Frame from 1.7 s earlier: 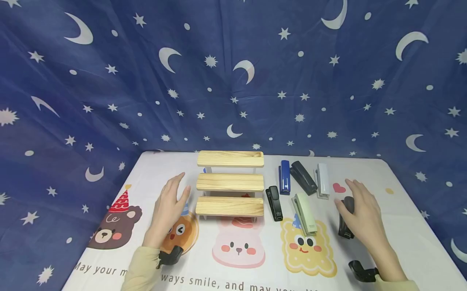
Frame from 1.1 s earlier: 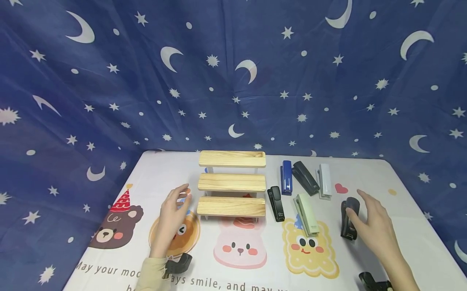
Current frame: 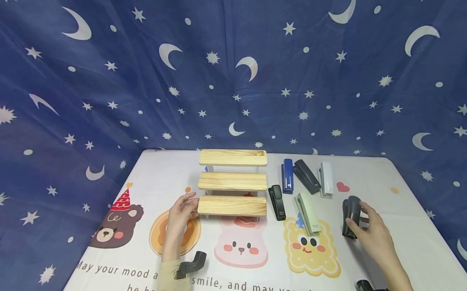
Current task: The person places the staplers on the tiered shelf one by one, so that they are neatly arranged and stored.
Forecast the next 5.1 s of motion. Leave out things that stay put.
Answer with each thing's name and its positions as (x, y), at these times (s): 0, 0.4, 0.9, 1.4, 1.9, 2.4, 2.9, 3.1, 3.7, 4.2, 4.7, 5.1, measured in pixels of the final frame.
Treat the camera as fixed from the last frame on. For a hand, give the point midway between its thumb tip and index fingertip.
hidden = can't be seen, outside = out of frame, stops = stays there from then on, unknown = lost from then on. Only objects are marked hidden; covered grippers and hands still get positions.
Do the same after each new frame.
large rounded black stapler: (351, 217) (351, 216) (352, 216) (352, 216) (352, 216) (351, 215) (349, 211) (348, 208) (339, 196) (327, 185) (315, 175) (304, 169)
right hand: (354, 210) (355, 210) (355, 214) (355, 214) (355, 213) (355, 212) (355, 209) (354, 206) (344, 194) (332, 182) (320, 172) (310, 165)

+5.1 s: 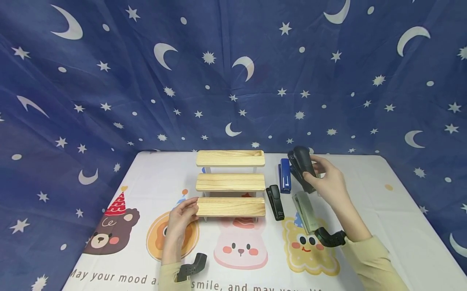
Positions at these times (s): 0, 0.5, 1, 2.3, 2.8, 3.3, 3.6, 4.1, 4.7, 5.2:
large rounded black stapler: (302, 168) (287, 160) (271, 151) (224, 143) (213, 146) (209, 149) (209, 151) stops
right hand: (308, 164) (292, 157) (274, 148) (226, 141) (215, 144) (209, 147) (209, 149) (209, 150) (210, 149) (213, 145)

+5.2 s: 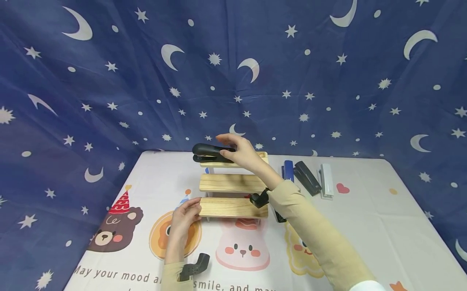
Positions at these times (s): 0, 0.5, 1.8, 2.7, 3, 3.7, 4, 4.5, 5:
right hand: (218, 145) (231, 143) (294, 168) (312, 198) (314, 204) (311, 209) stops

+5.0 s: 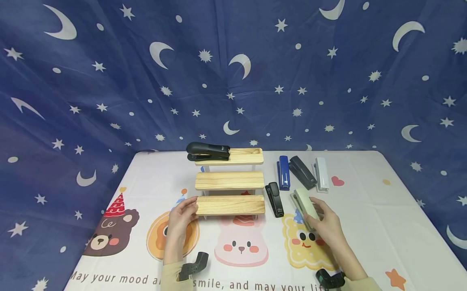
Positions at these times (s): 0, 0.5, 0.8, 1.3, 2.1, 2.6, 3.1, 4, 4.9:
pale green stapler: (305, 209) (304, 208) (303, 204) (304, 199) (300, 187) (296, 177) (290, 168) (274, 152) (260, 149)
right hand: (307, 207) (306, 205) (306, 202) (307, 196) (303, 186) (299, 176) (294, 166) (277, 150) (262, 145)

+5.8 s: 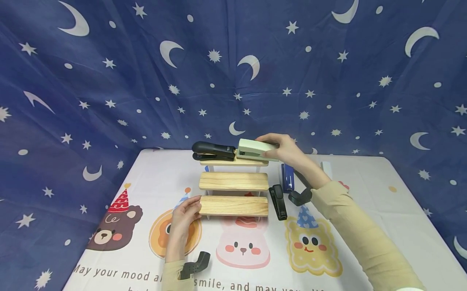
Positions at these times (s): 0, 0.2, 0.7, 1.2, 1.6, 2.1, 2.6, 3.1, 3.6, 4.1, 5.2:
right hand: (258, 147) (257, 148) (256, 149) (256, 149) (256, 148) (255, 148) (255, 146) (265, 144) (283, 149) (293, 168) (283, 198)

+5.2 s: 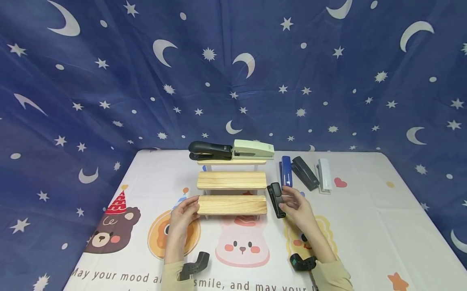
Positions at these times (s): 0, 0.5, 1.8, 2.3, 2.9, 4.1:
small black stapler: (277, 200) (276, 200) (277, 200) (279, 198) (281, 198) (285, 203)
right hand: (281, 196) (279, 198) (278, 199) (283, 197) (286, 197) (290, 201)

